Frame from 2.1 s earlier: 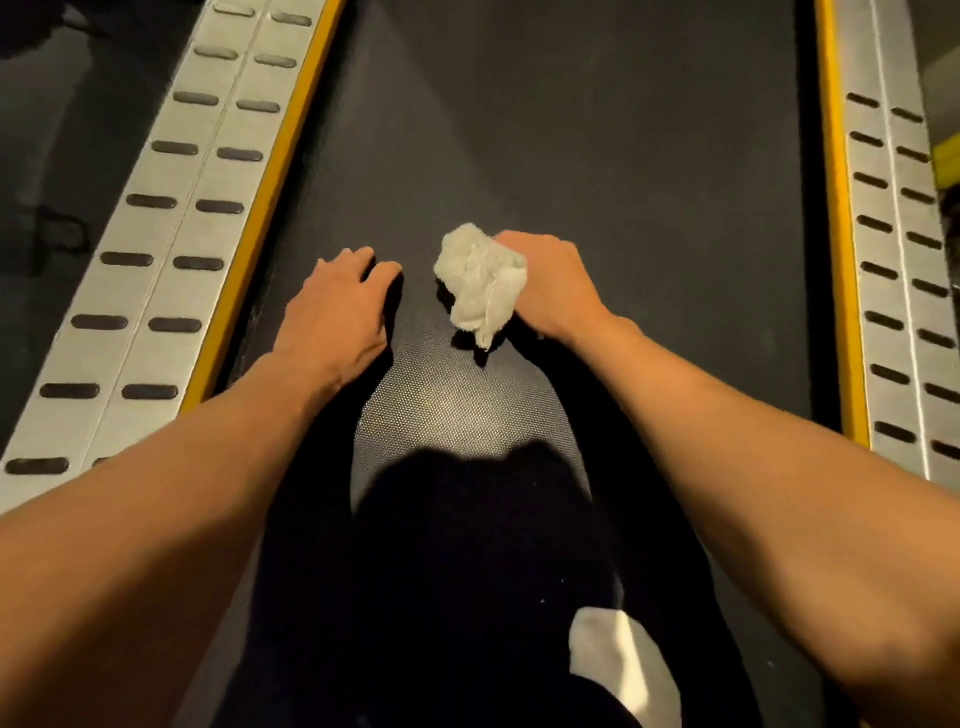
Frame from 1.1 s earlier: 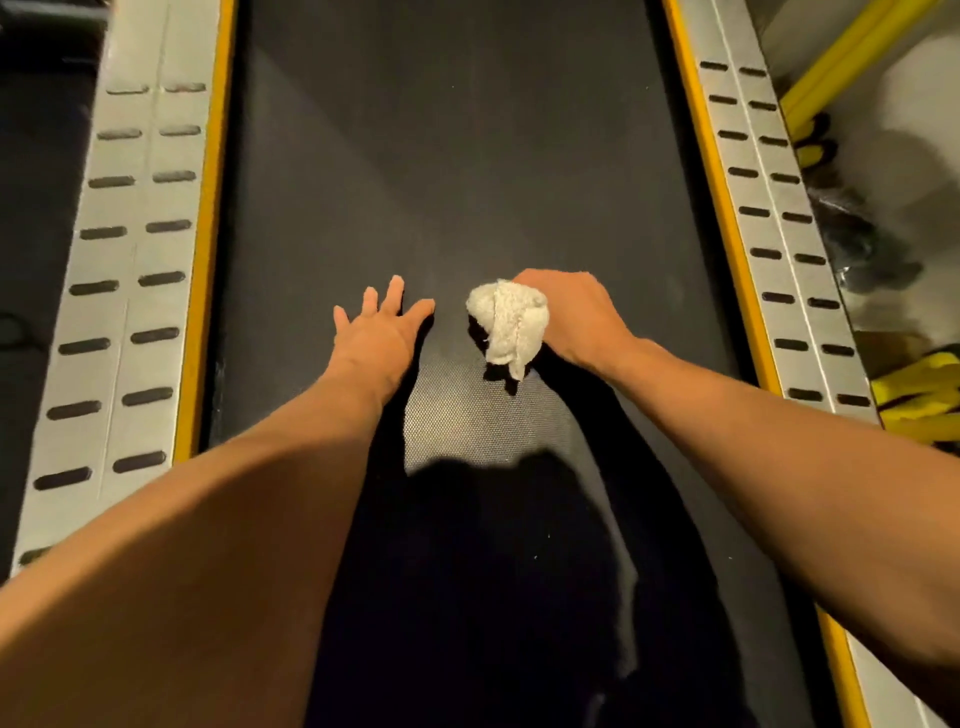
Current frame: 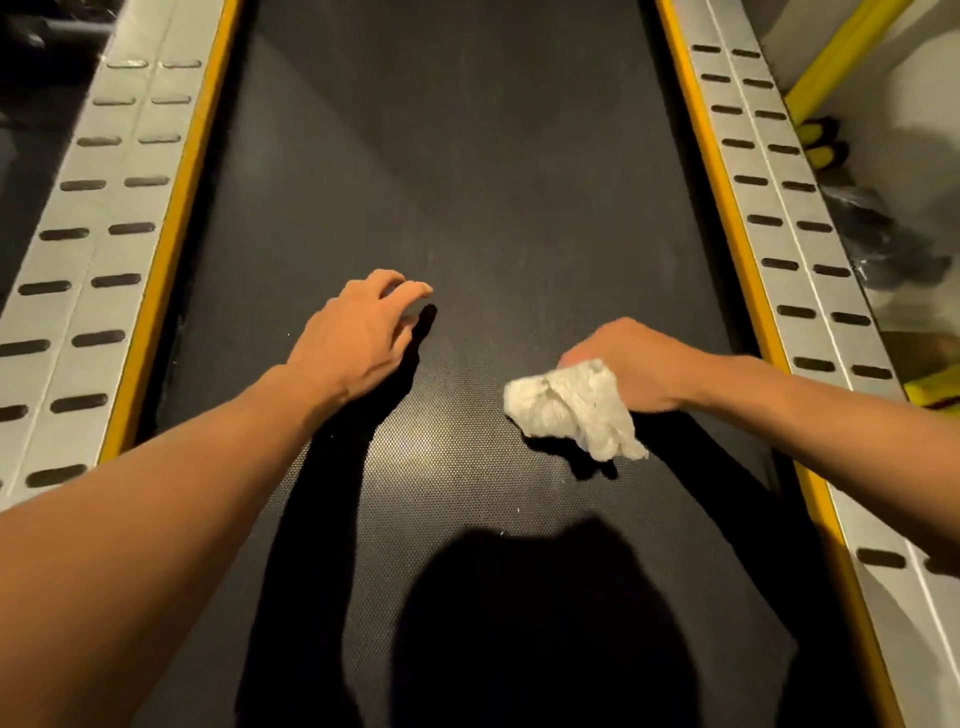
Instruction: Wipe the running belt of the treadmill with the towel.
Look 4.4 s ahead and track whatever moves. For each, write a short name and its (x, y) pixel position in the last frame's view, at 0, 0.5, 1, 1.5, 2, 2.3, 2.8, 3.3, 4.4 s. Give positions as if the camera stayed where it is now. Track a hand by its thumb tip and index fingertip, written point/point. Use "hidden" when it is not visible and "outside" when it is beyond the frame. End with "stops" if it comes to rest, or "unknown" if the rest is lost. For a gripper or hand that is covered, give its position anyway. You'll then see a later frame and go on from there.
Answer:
white towel: (578, 408) (626, 352) (693, 334) (686, 378) (582, 380) (464, 592) (365, 589) (308, 516) (247, 337)
left hand: (412, 318)/(428, 288) (423, 337)/(433, 308) (466, 356)/(474, 327) (417, 349)/(428, 321) (364, 416)/(382, 377) (357, 428)/(369, 391) (257, 453)/(273, 419) (200, 480)/(213, 445) (102, 428)/(137, 401)
right hand: (573, 390)/(596, 402) (633, 336)/(647, 353) (700, 331)/(698, 340) (699, 367)/(691, 386) (591, 380)/(601, 406) (475, 573)/(459, 582) (357, 569)/(353, 571) (307, 492)/(307, 500) (256, 330)/(270, 339)

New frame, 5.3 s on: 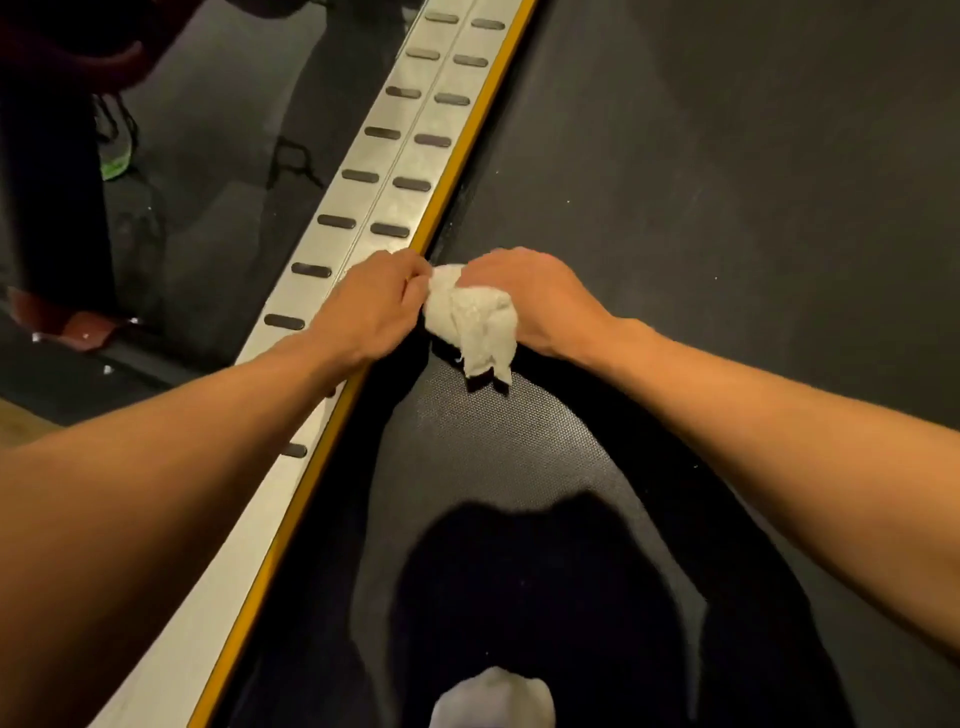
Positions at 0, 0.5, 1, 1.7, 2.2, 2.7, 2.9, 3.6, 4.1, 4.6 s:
white towel: (474, 320) (501, 368) (553, 400) (573, 400) (633, 418) (657, 470) (613, 609) (833, 553) (901, 559) (731, 682)
left hand: (424, 271)/(428, 277) (450, 346)/(451, 353) (474, 431)/(455, 333) (463, 441)/(458, 342) (488, 454)/(488, 354) (558, 561)/(548, 433) (541, 617)/(535, 467) (531, 616)/(537, 464) (521, 607)/(529, 464) (530, 612)/(532, 464)
right hand: (466, 310)/(459, 312) (510, 347)/(498, 357) (565, 402)/(574, 409) (582, 409)/(600, 417) (647, 414)/(662, 434) (672, 470)/(683, 493) (636, 602)/(644, 632) (850, 562)/(850, 585) (928, 574)/(928, 546) (742, 676)/(755, 698)

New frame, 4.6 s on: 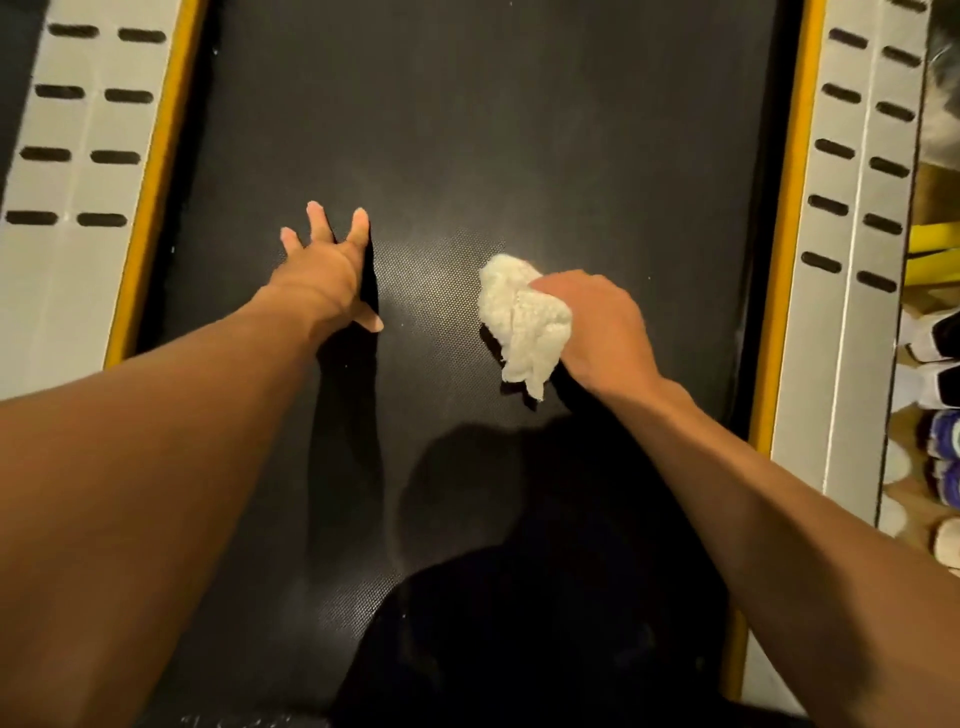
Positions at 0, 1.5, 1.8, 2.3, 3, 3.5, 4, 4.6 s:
white towel: (525, 323) (301, 308) (237, 428) (210, 465) (222, 402) (316, 413) (322, 420) (405, 513)
left hand: (378, 329)/(360, 207) (183, 371)/(184, 309) (127, 434)/(128, 351) (116, 419)/(103, 310) (202, 423)/(196, 351) (202, 465)/(212, 376) (230, 447)/(233, 380) (280, 447)/(264, 389)
right hand: (532, 316)/(541, 329) (315, 301)/(328, 322) (242, 420)/(241, 418) (221, 453)/(201, 449) (222, 398)/(236, 400) (325, 406)/(338, 413) (335, 418)/(347, 424) (429, 507)/(417, 505)

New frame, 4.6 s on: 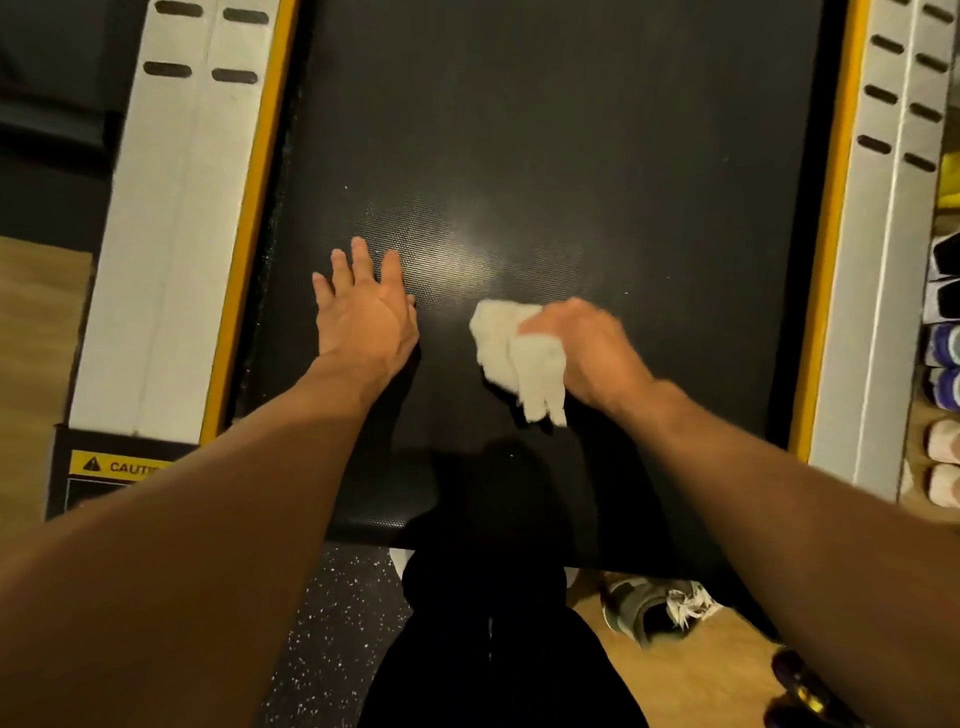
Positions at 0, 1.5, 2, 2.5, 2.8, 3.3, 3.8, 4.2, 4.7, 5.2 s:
white towel: (519, 357) (648, 327) (684, 318) (719, 287) (703, 323) (704, 342) (695, 348) (666, 378) (549, 376) (452, 388)
left hand: (406, 295)/(387, 245) (479, 340)/(471, 259) (477, 340)/(471, 261) (476, 340)/(472, 260) (477, 342)/(470, 262) (477, 342)/(470, 260) (456, 338)/(467, 270) (431, 352)/(459, 287) (398, 371)/(414, 318) (340, 382)/(359, 329)
right hand: (543, 349)/(528, 351) (657, 381)/(651, 348) (695, 356)/(696, 332) (702, 311)/(730, 273) (706, 369)/(695, 303) (702, 393)/(683, 337) (694, 367)/(688, 365) (672, 396)/(680, 352) (567, 418)/(553, 358) (479, 432)/(447, 375)

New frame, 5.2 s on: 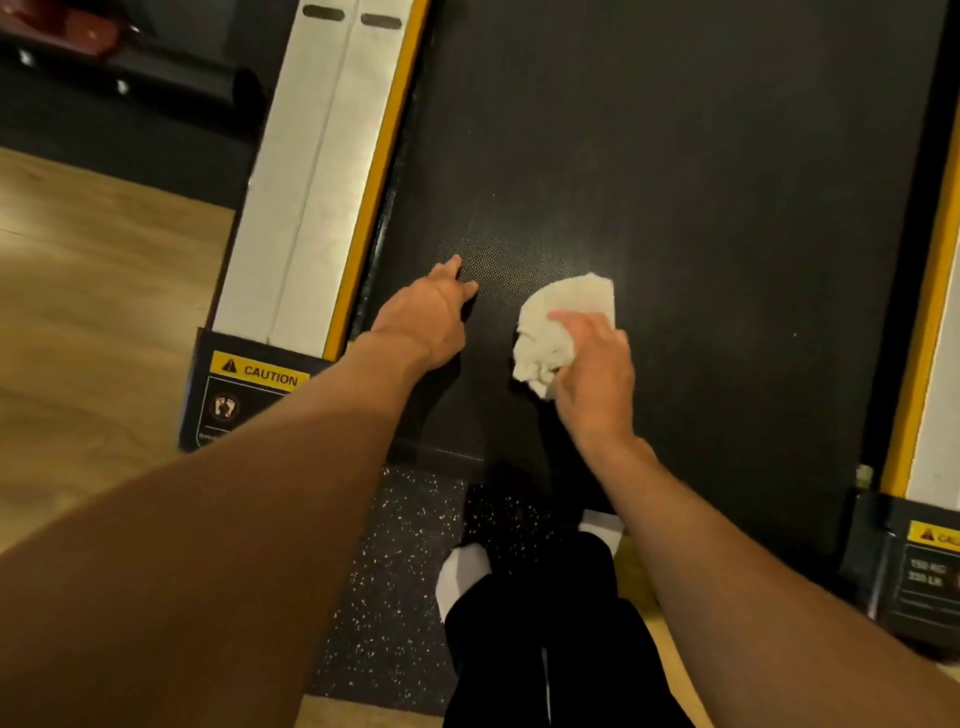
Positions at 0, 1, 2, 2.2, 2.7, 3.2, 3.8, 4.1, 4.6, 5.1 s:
white towel: (559, 329) (443, 312) (409, 373) (428, 405) (488, 391) (590, 463) (694, 499) (750, 338) (785, 424) (774, 481)
left hand: (453, 314)/(472, 267) (355, 297)/(379, 240) (383, 299)/(374, 249) (366, 323)/(364, 274) (433, 356)/(448, 309) (525, 395)/(539, 332) (627, 403)/(642, 346) (618, 408)/(638, 343) (611, 402)/(638, 342) (594, 448)/(635, 397)
right hand: (583, 373)/(555, 316) (466, 350)/(433, 307) (423, 345)/(396, 323) (447, 392)/(428, 368) (509, 391)/(482, 372) (610, 463)/(580, 438) (730, 518)/(699, 472) (785, 347)/(776, 340) (800, 448)/(804, 413) (796, 522)/(809, 469)

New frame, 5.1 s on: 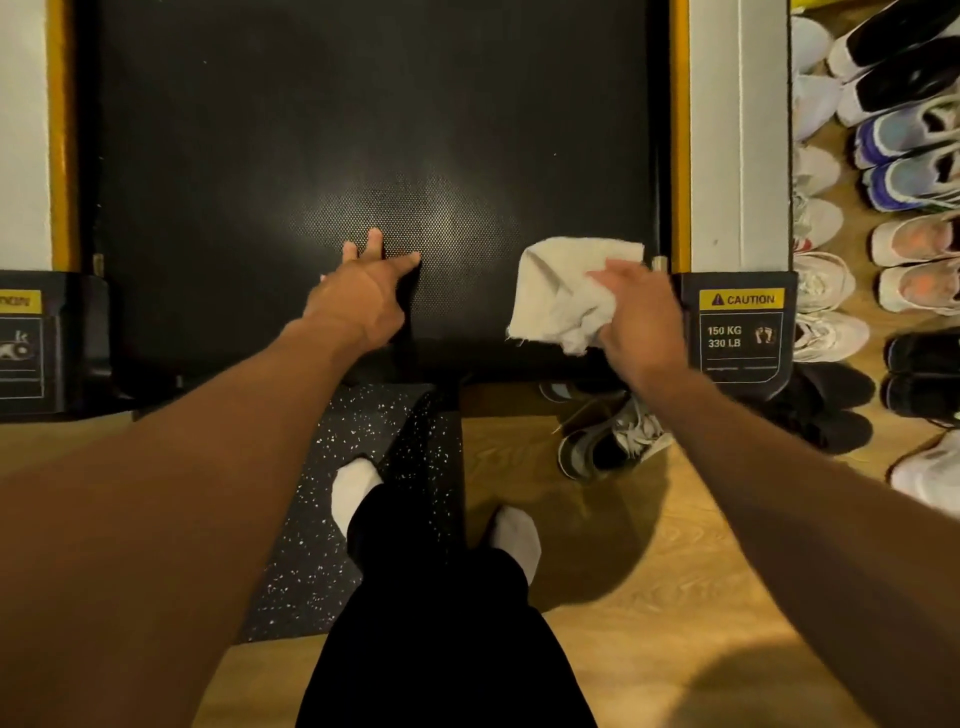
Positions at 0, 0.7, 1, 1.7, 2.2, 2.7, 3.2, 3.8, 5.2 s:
white towel: (570, 291) (412, 348) (352, 333) (165, 297) (139, 314) (212, 330) (249, 386) (277, 472) (158, 262)
left hand: (377, 300)/(412, 242) (257, 331)/(274, 262) (186, 336)/(210, 267) (85, 277)/(103, 235) (88, 266)/(100, 236) (162, 283)/(181, 246) (224, 285)/(244, 318) (170, 353)/(204, 370) (100, 295)/(112, 277)
right hand: (597, 325)/(597, 269) (427, 349)/(415, 307) (365, 336)/(351, 293) (192, 274)/(167, 244) (143, 276)/(103, 252) (257, 323)/(211, 283) (205, 379)/(231, 334) (244, 462)/(265, 443) (190, 244)/(176, 212)

